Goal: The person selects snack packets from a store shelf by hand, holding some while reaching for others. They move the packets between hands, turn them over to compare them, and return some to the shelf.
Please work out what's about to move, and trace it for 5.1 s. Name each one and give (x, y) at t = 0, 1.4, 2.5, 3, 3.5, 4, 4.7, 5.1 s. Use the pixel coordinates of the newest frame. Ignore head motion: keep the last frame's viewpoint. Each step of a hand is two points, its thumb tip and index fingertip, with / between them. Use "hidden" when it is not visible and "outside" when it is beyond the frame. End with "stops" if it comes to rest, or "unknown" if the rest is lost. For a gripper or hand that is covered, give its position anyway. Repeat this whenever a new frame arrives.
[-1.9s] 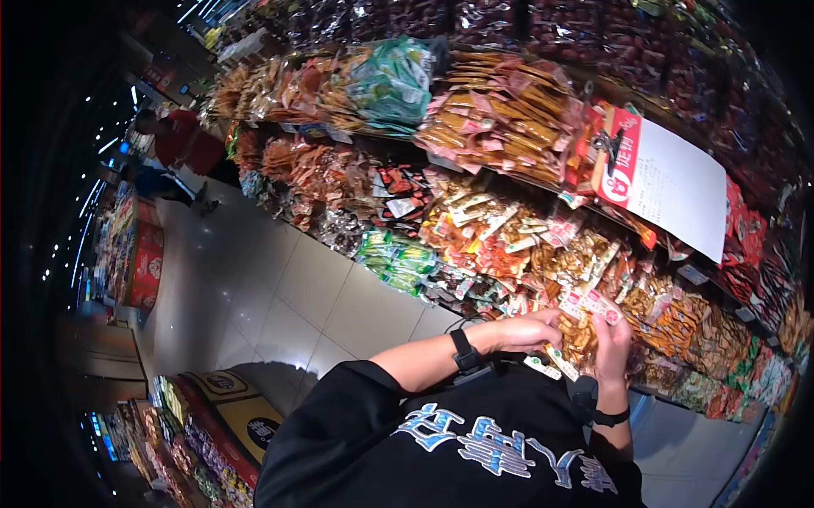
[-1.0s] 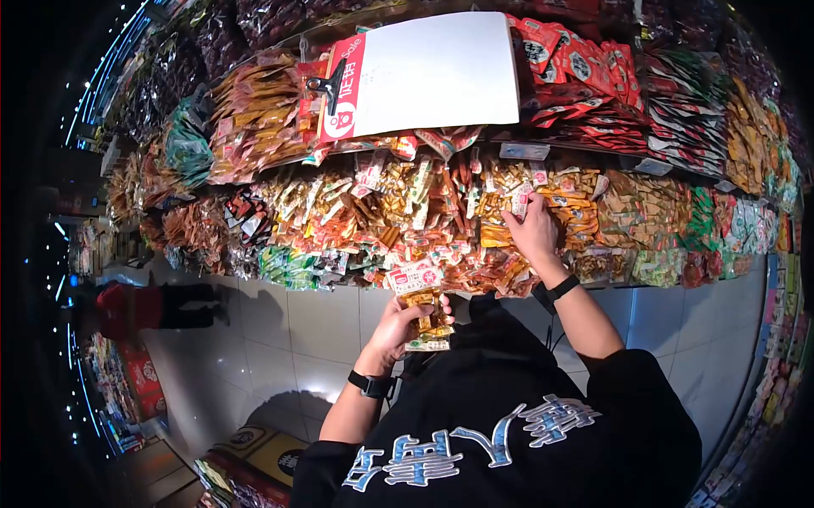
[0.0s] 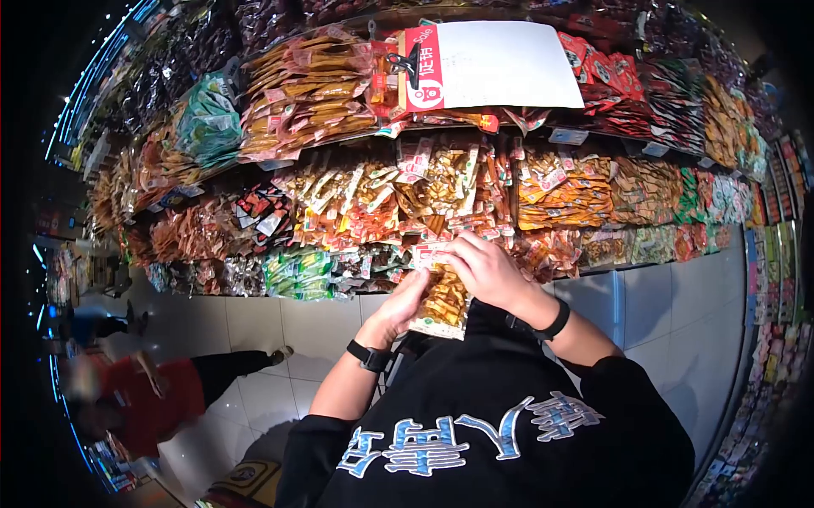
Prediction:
stack of clear golden snack packets: (440, 300) (509, 314) (534, 438) (621, 412) (651, 396) (616, 403) (598, 372) (607, 334)
clear snack packet with pink header: (547, 174) (553, 186) (600, 384) (653, 383) (677, 374) (644, 378) (640, 339) (635, 302)
left hand: (428, 265)/(448, 267) (520, 308)/(512, 292) (545, 445)/(546, 417) (628, 418)/(627, 391) (659, 397)/(658, 381) (626, 406)/(621, 384) (607, 382)/(608, 361) (615, 343)/(609, 324)
right hand: (451, 260)/(450, 253) (560, 179)/(564, 176) (610, 385)/(603, 382) (661, 379)/(656, 374) (681, 369)/(679, 365) (655, 366)/(649, 364) (656, 331)/(644, 314) (631, 303)/(625, 293)

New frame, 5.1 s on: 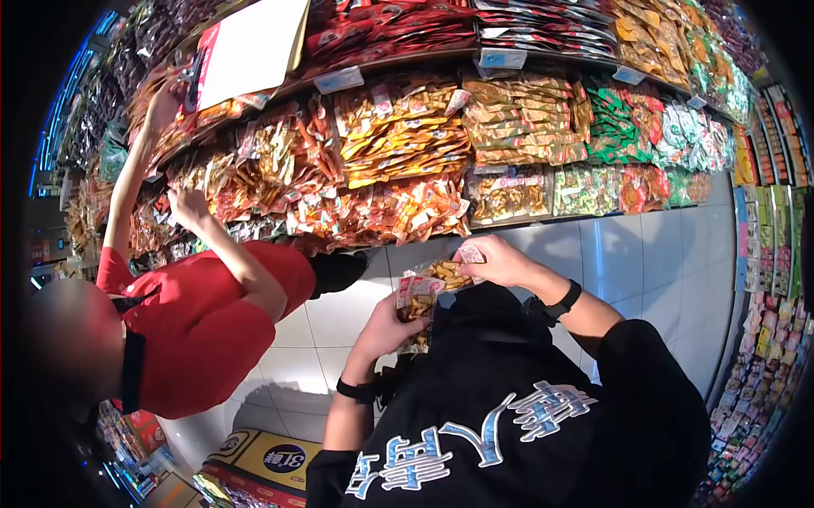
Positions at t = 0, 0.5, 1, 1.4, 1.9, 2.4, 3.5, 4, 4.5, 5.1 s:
stack of clear golden snack packets: (417, 309) (438, 327) (455, 350) (473, 320) (482, 278) (478, 298) (480, 295) (493, 281) (504, 198) hidden
clear snack packet with pink header: (452, 269) (507, 206) (497, 199) (487, 193) (502, 184) hidden hidden hidden hidden hidden
clear snack packet with pink header: hidden hidden hidden hidden (477, 259) (506, 191) (527, 192) (528, 185) hidden hidden
left hand: (426, 323)/(426, 296) (453, 332)/(446, 316) (466, 350)/(457, 337) (483, 318)/(472, 308) (493, 272)/(482, 265) (483, 285)/(484, 287) (482, 289)/(480, 285) (497, 281)/(493, 274) (485, 301)/(484, 300) (460, 302)/(458, 298)
right hand: (465, 269)/(458, 255) (508, 205)/(501, 206) (497, 192)/(495, 196) (482, 190)/(486, 185) (489, 265)/(488, 263) (504, 196)/(505, 198) (526, 197)/(523, 193) (503, 244)/(495, 246) (502, 195)/(497, 188) (498, 223)/(489, 213)

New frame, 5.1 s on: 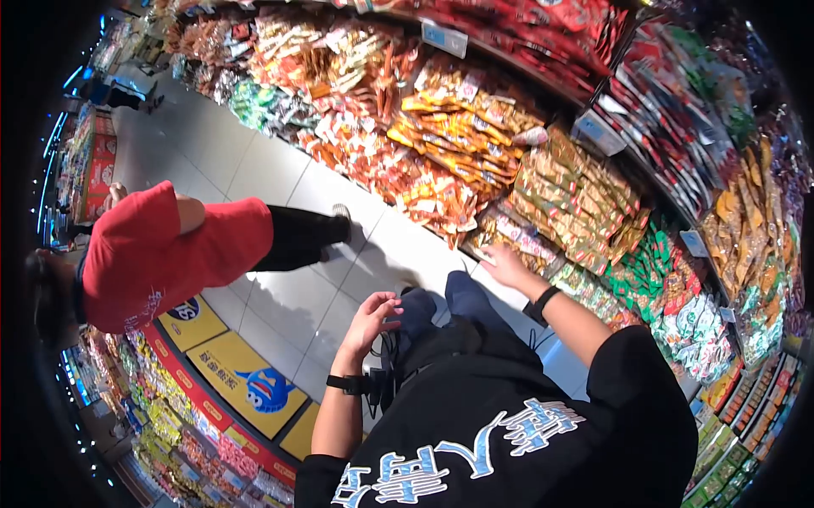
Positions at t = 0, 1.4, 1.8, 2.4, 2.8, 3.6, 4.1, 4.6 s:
clear snack packet with pink header: hidden (373, 128) (402, 176) (481, 212) (470, 190) (362, 139) (365, 122) (371, 150)
clear snack packet with pink header: hidden (495, 111) (495, 111) (495, 111) (495, 111) (469, 90) (422, 118) (399, 139)
left hand: (392, 301)/(396, 297) (344, 160)/(370, 184) (400, 175)/(419, 174) (456, 226)/(483, 203) (441, 226)/(463, 212) (344, 166)/(362, 142) (345, 144)/(367, 125) (361, 126)/(390, 134)
right hand: (483, 264)/(483, 249) (407, 139)/(397, 122) (411, 210)/(398, 202) (503, 219)/(501, 202) (490, 185)/(492, 166) (454, 74)/(486, 62) (447, 87)/(446, 86) (412, 103)/(420, 104)

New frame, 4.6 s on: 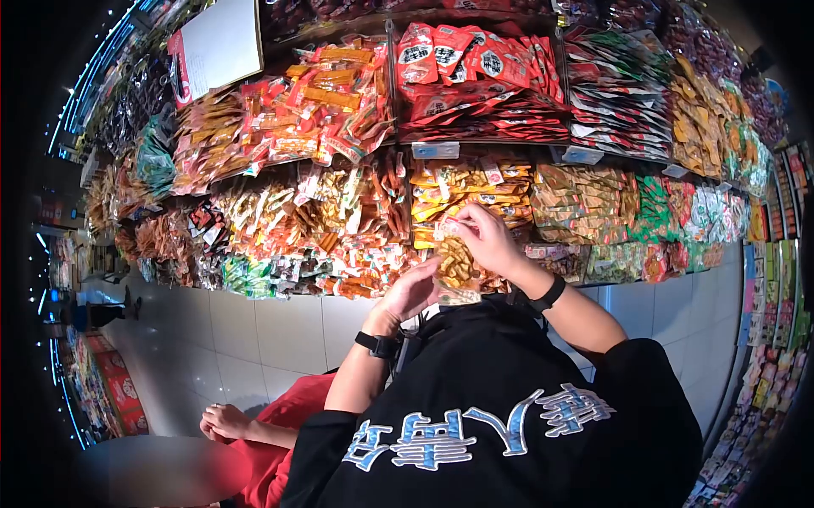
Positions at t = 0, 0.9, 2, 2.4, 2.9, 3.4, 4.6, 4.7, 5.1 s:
clear snack packet with pink header: (448, 279) (420, 263) (531, 330) (551, 332) (536, 338) (523, 364) (555, 262) (556, 264) (566, 264)
clear snack packet with pink header: (455, 255) (418, 249) (524, 321) (542, 322) (550, 295) (529, 260) (539, 263) stops
clear snack packet with pink header: (492, 175) (490, 173) (580, 261) (586, 257) hidden hidden hidden hidden hidden
left hand: (431, 267)/(449, 257) (427, 267)/(426, 250) (537, 330)/(535, 323) (558, 328)/(553, 324) (550, 340)/(543, 337) (535, 360)/(528, 355) (529, 367)/(526, 365) (527, 366)/(524, 364) (508, 378)/(507, 375)
right hand: (457, 225)/(462, 222) (485, 171)/(492, 170) (586, 258)/(582, 252) (570, 279)/(567, 277) (558, 285)/(554, 279) (531, 264)/(535, 248) (554, 260)/(559, 252) (557, 260)/(561, 248) (552, 283)/(549, 269)

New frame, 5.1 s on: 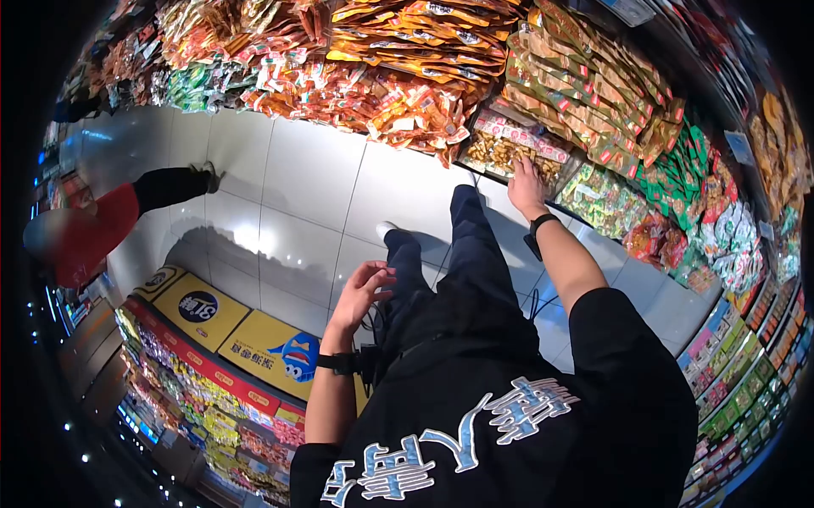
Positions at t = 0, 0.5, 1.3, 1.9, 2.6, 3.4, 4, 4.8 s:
bunch of clear golden snack packets: hidden hidden (254, 3) (254, 3) (254, 3) (254, 3) (269, 12) (226, 38)
left hand: (383, 271)/(387, 266) (254, 318)/(261, 305) (184, 260)/(192, 251) (157, 136)/(168, 133) (147, 95)/(156, 93) (167, 80)/(177, 81) (194, 24)/(228, 26) (150, 46)/(177, 36)
right hand: (513, 178)/(517, 160) (438, 252)/(443, 237) (259, 100)/(269, 86) (223, 22)/outside (230, 5)/outside outside (232, 6)/outside (187, 63)/(172, 23)

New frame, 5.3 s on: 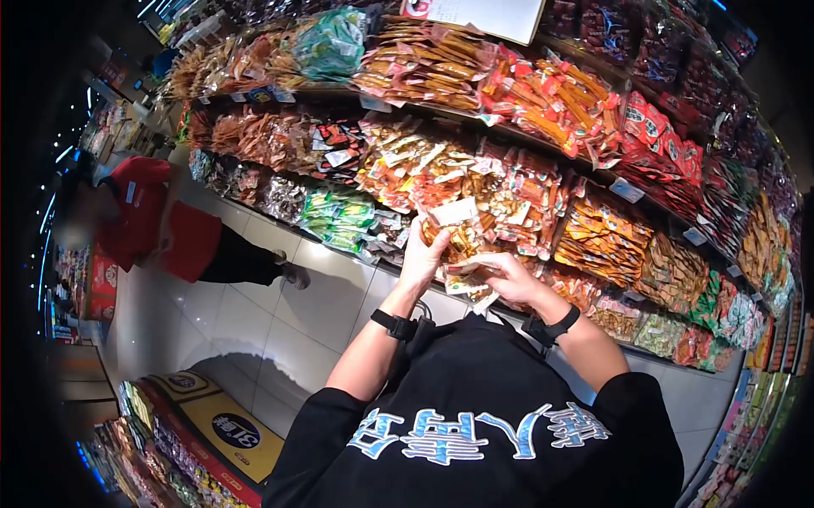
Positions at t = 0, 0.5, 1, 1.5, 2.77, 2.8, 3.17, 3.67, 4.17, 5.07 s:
bunch of clear golden snack packets: (455, 241) (390, 289) (417, 308) (546, 356) (601, 366) (603, 369) (604, 388) (567, 408) (564, 416) (600, 400)
clear snack packet with pink header: hidden (401, 326) (438, 338) (582, 386) (624, 322) (622, 323) (632, 319) hidden hidden hidden
clear snack packet with pink header: hidden hidden hidden hidden hidden hidden hidden (592, 407) (604, 404) (611, 311)
left hand: (449, 230)/(436, 212) (367, 295)/(391, 286) (404, 318)/(415, 305) (568, 385)/(572, 373) (626, 361)/(618, 351) (627, 362)/(619, 353) (629, 386)/(620, 377) (602, 420)/(594, 406) (592, 429)/(590, 414) (618, 392)/(611, 381)
right hand: (488, 280)/(463, 264) (402, 332)/(391, 333) (454, 346)/(452, 346) (592, 394)/(586, 395) (628, 311)/(623, 318) (627, 312)/(623, 321) (633, 311)/(628, 318) (601, 414)/(602, 406) (616, 400)/(612, 400) (615, 300)/(610, 300)

